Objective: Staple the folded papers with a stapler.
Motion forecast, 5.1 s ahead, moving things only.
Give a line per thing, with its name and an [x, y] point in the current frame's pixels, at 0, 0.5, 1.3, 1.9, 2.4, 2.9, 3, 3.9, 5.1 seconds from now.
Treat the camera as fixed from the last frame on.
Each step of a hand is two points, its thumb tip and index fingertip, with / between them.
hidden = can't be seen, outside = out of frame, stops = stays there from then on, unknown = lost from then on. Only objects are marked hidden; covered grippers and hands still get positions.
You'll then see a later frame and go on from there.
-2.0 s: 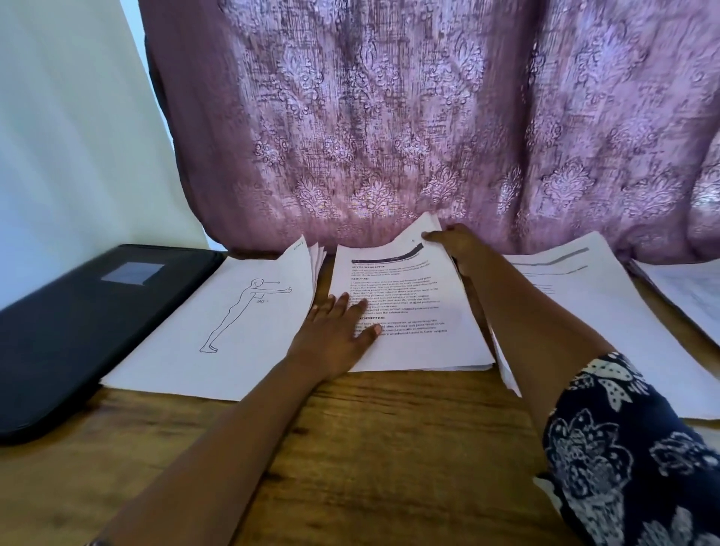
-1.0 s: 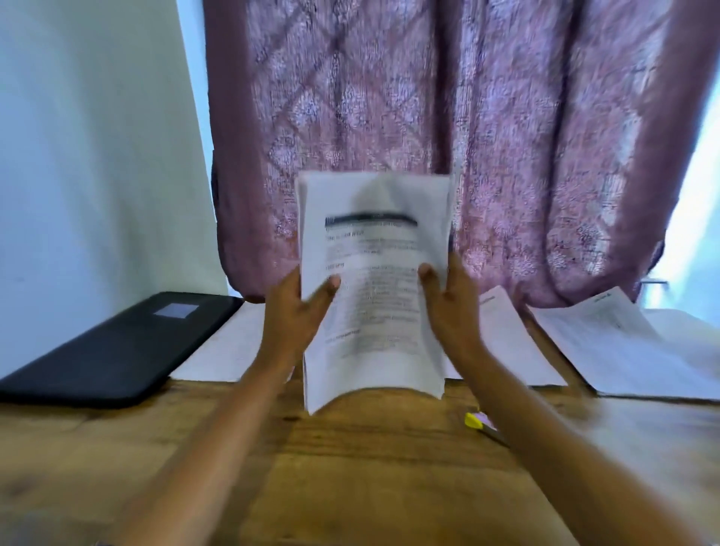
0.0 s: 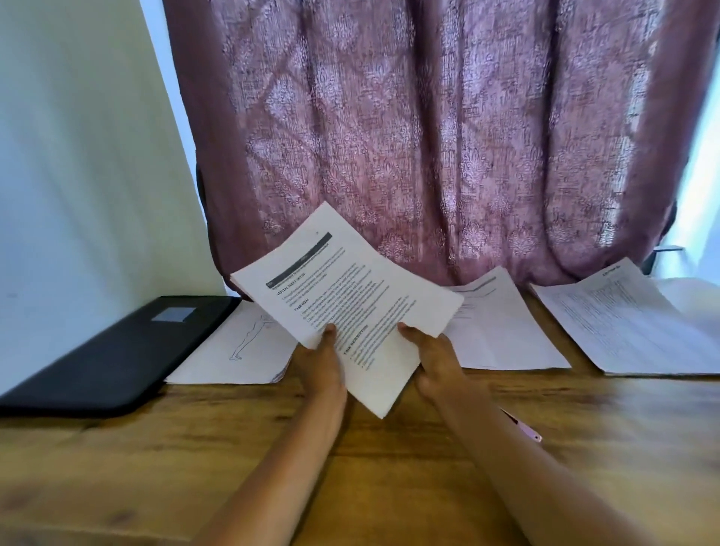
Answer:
paper stack with dark header bar and dense text: [347, 302] [346, 324] [344, 318] [352, 316] [368, 320] [368, 344] [365, 350] [341, 356] [337, 356]
lilac stapler with yellow tips: [522, 428] [522, 428] [522, 428] [522, 428] [522, 428] [522, 428] [522, 428] [343, 442] [332, 419]
left hand: [335, 326]/[326, 320] [276, 293]/[285, 305] [296, 353]/[286, 346] [304, 363]/[292, 345] [290, 397]/[286, 391] [295, 409]/[289, 401] [293, 411]/[288, 403] [291, 392]/[287, 383] [308, 398]/[304, 394]
right hand: [396, 327]/[399, 319] [412, 320]/[413, 313] [394, 330]/[404, 324] [408, 327]/[418, 318] [422, 331]/[430, 320] [431, 337]/[450, 317] [439, 336]/[454, 325] [334, 404]/[337, 417] [313, 389]/[319, 392]

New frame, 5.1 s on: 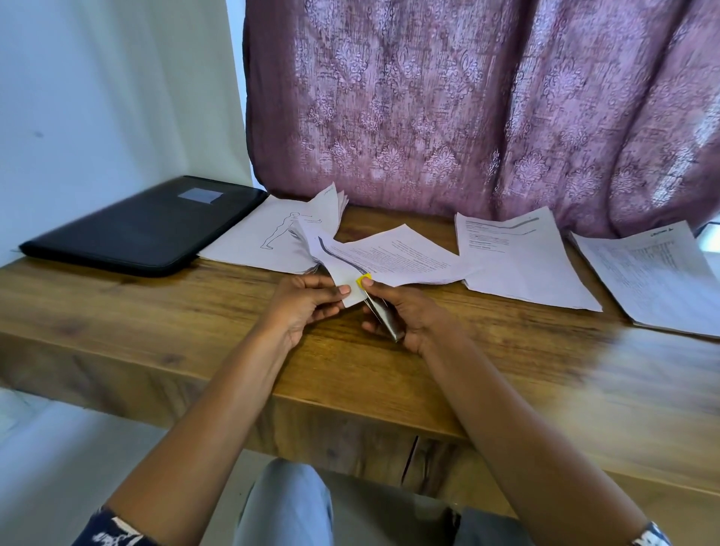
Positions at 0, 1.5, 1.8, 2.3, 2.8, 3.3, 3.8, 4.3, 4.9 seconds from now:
paper stack with dark header bar and dense text: [382, 257] [337, 179] [321, 220] [306, 236] [311, 233] stops
paper stack with grey header and sparse text: [518, 259] [518, 259] [518, 259] [518, 259] [518, 259] [510, 261] [513, 264] [512, 255] [493, 161]
lilac stapler with yellow tips: [380, 308] [453, 343] stops
left hand: [348, 290]/[346, 286] [256, 70]/outside [262, 238]/[260, 234] [255, 234]/[252, 226] [325, 220]/[323, 209] [481, 267]/[466, 249] [477, 271]/[465, 251] [488, 266]/[463, 247] [474, 197]/[466, 182]
right hand: [358, 281]/[360, 286] [393, 165]/[396, 166] [375, 192]/[374, 202] [343, 221]/[351, 224] [397, 223]/[407, 213] [548, 265]/[573, 240] [564, 256]/[578, 259] [560, 265]/[562, 257] [545, 220]/[550, 201]

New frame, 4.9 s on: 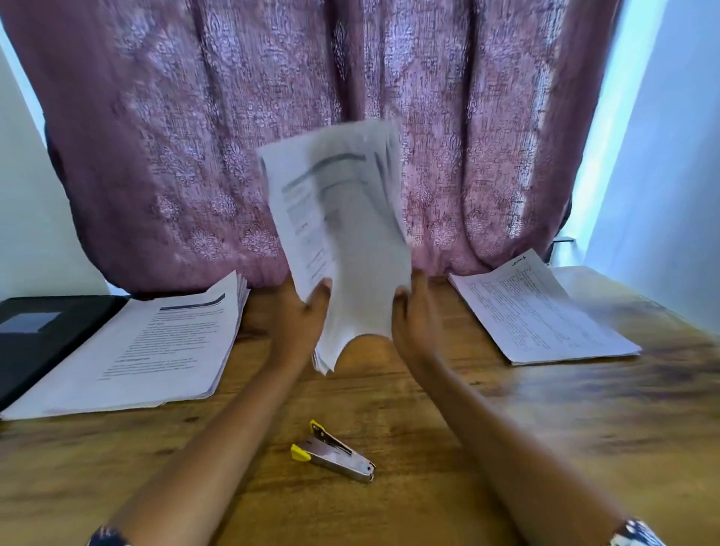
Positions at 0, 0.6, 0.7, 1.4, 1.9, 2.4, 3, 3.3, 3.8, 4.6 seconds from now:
paper stack with grey header and sparse text: [343, 236] [329, 259] [314, 261] [346, 296] [352, 284] [352, 283] [363, 310] [343, 323] [339, 314] [354, 307]
lilac stapler with yellow tips: [334, 455] [334, 455] [334, 455] [334, 455] [334, 455] [334, 455] [334, 455] [334, 455] [326, 442] [345, 367]
left hand: [326, 280]/[318, 265] [314, 304]/[309, 292] [311, 308]/[303, 296] [258, 294]/[272, 298] [304, 318]/[275, 299] [293, 323]/[281, 313] [286, 362]/[281, 360] [284, 361]/[280, 360] [288, 340]/[285, 340] [318, 327]/[315, 328]
right hand: [401, 288]/[403, 268] [399, 292]/[407, 284] [397, 294]/[402, 294] [408, 299]/[405, 282] [400, 298]/[409, 290] [406, 303]/[416, 289] [415, 315]/[428, 287] [407, 311]/[421, 287] [289, 449]/[309, 416] [333, 334]/[327, 343]

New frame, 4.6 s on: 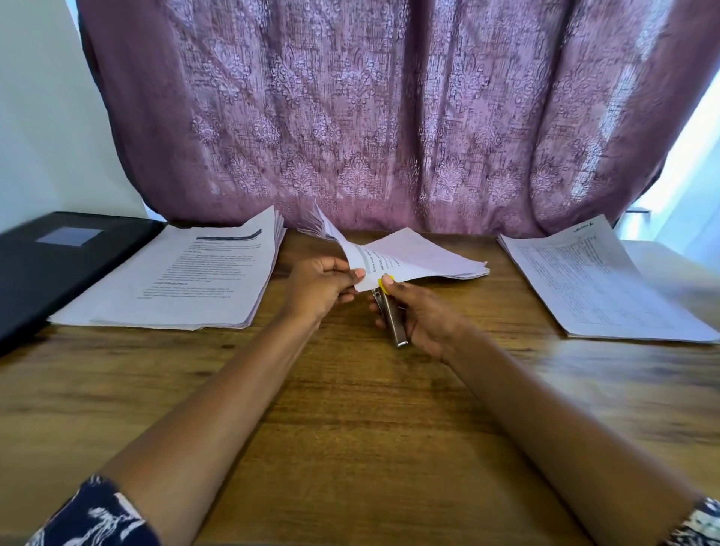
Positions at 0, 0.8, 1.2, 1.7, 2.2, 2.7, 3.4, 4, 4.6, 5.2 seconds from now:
paper stack with grey header and sparse text: [399, 256] [406, 259] [402, 260] [387, 264] [290, 230] [255, 281] [244, 285] [226, 276] stops
paper stack with printed table: [599, 286] [599, 286] [599, 286] [599, 286] [599, 286] [599, 286] [599, 286] [599, 286] [652, 276] [692, 253]
lilac stapler with yellow tips: [391, 314] [394, 316] [417, 322] [453, 326] stops
left hand: [362, 270]/[359, 272] [374, 280]/[367, 283] [360, 278]/[357, 278] [334, 236]/[344, 228] [160, 52]/[177, 40] [174, 281]/[173, 268] [280, 256]/[280, 231] [564, 296]/[534, 270] [557, 299]/[532, 271] [532, 241]/[510, 246]
right hand: [379, 279]/[372, 288] [377, 280]/[372, 287] [383, 302]/[395, 310] [428, 246]/[449, 222] [336, 204]/[323, 187] [292, 254]/[299, 256] [360, 251]/[379, 228] [642, 284]/[683, 293] [638, 285]/[652, 294] [691, 242]/[661, 224]

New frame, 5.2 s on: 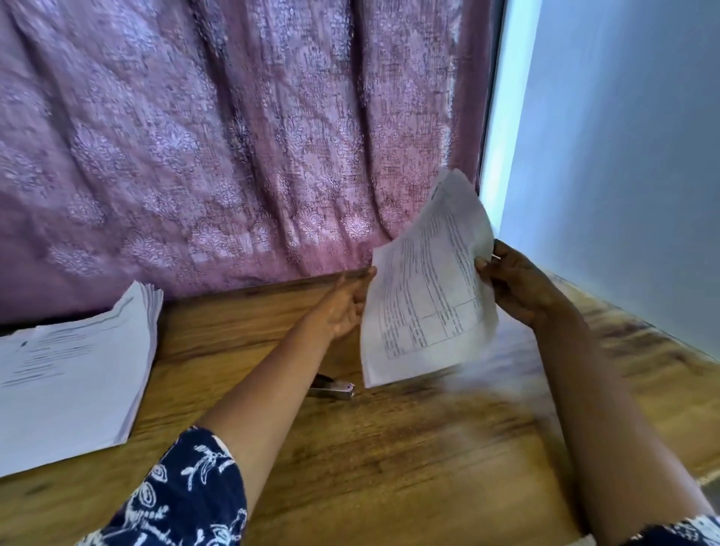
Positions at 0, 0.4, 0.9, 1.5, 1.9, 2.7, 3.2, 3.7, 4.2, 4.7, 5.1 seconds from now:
paper stack with printed table: [430, 293] [280, 245] [198, 228] [150, 226] [166, 206] [220, 215] [231, 238] [245, 259] [233, 330] [236, 337] [240, 338]
lilac stapler with yellow tips: [326, 387] [326, 387] [326, 387] [326, 387] [326, 387] [326, 387] [326, 387] [326, 387] [326, 387] [277, 388] [261, 413]
left hand: [376, 275]/[369, 279] [278, 240]/[279, 225] [227, 288]/[207, 267] [226, 285]/[218, 270] [63, 230]/[156, 226] [214, 286]/[193, 277] [221, 304]/[210, 288] [226, 331]/[223, 328] [197, 364]/[189, 361] [201, 360]/[199, 356] [214, 353]/[214, 349]
right hand: [476, 260]/[461, 246] [382, 254]/[377, 243] [308, 270]/[317, 253] [291, 274]/[295, 265] [328, 262]/[324, 247] [311, 279]/[313, 274] [333, 279]/[335, 272] [361, 282]/[359, 270] [316, 351]/[338, 342] [260, 403]/[282, 390] [247, 398]/[247, 404]

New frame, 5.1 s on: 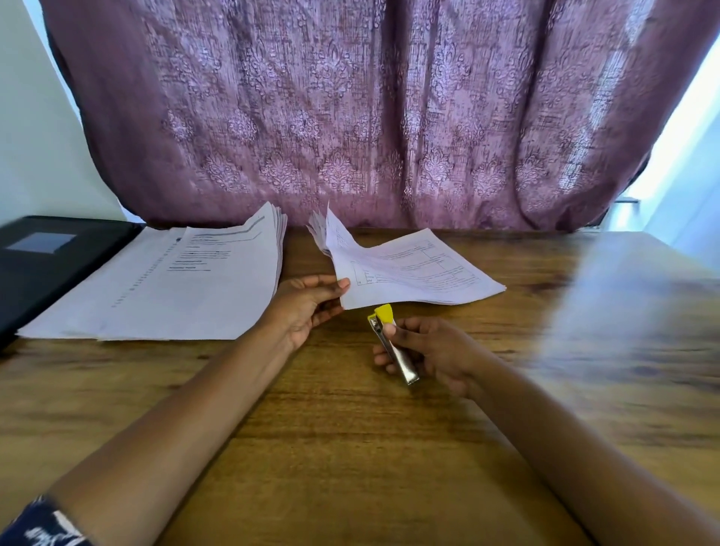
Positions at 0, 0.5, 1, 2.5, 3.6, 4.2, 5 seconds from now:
paper stack with printed table: [407, 270] [423, 276] [427, 276] [473, 282] [566, 313] [319, 302] [232, 278]
lilac stapler with yellow tips: [395, 346] [400, 332] [403, 334] [692, 331] outside hidden hidden
left hand: [348, 281]/[349, 278] [364, 290]/[359, 287] [375, 298]/[367, 294] [430, 314]/[417, 282] [490, 290]/[492, 253] [225, 314]/[219, 274] [151, 299]/[141, 281]
right hand: [382, 329]/[375, 335] [394, 302]/[380, 320] [391, 307]/[381, 309] [683, 330]/[705, 326] [642, 270]/[675, 238] [363, 265]/[367, 270] [279, 259]/[299, 244]

